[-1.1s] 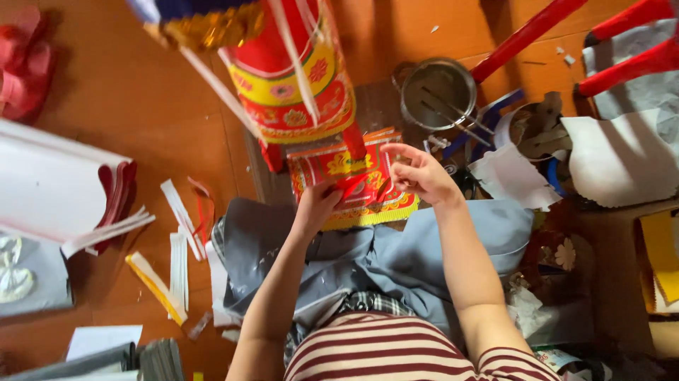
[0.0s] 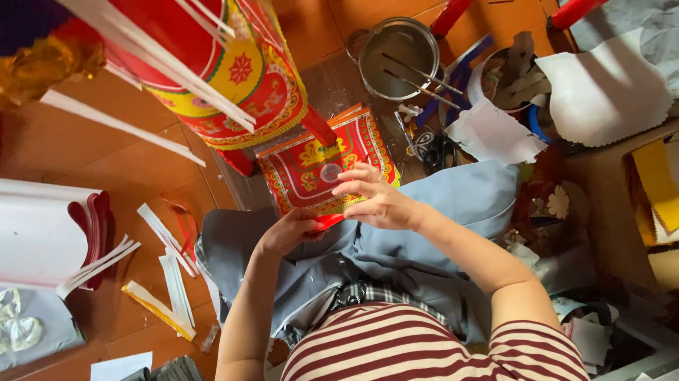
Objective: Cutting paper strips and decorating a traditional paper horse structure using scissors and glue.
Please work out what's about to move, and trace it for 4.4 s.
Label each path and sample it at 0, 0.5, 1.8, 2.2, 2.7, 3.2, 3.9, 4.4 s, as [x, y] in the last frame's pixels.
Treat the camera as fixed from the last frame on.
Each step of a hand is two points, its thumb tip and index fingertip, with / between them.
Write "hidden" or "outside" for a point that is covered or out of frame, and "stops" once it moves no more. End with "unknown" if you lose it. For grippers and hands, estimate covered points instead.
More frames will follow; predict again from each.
small red paper piece: [328, 221] [331, 211] [347, 168] [327, 177] [336, 180] [336, 181] [333, 189] [337, 191]
left hand: [323, 223]/[325, 220] [324, 215]/[323, 213] [344, 179]/[351, 169] [326, 188]/[334, 183] [320, 198]/[325, 180] [332, 195]/[332, 185] [332, 198]/[336, 191] [334, 200]/[337, 180]
right hand: [344, 218]/[346, 217] [357, 198]/[359, 198] [374, 187]/[363, 170] [348, 192]/[347, 189] [330, 187]/[347, 164] [335, 188]/[340, 138] [342, 180]/[346, 133] [343, 179]/[347, 131]

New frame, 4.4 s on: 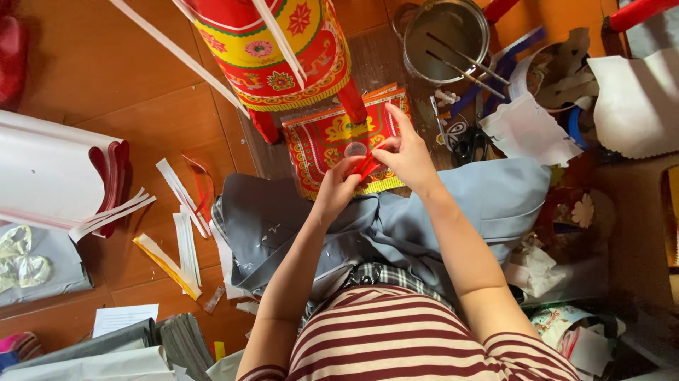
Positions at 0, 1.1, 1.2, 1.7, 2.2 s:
small red paper piece: [366, 166] [375, 142] [382, 136] [403, 27] [411, 22]
thin glue brush: [466, 75] [441, 64] [440, 65] [451, 75] [458, 77]
left hand: [361, 176]/[366, 156] [378, 165]/[377, 163] [387, 158]/[383, 156] [417, 41]/[413, 39] [420, 29]/[413, 27]
right hand: [375, 155]/[386, 104] [457, 96]/[454, 82] [456, 100]/[454, 86] [468, 109]/[464, 93] [474, 110]/[469, 96]

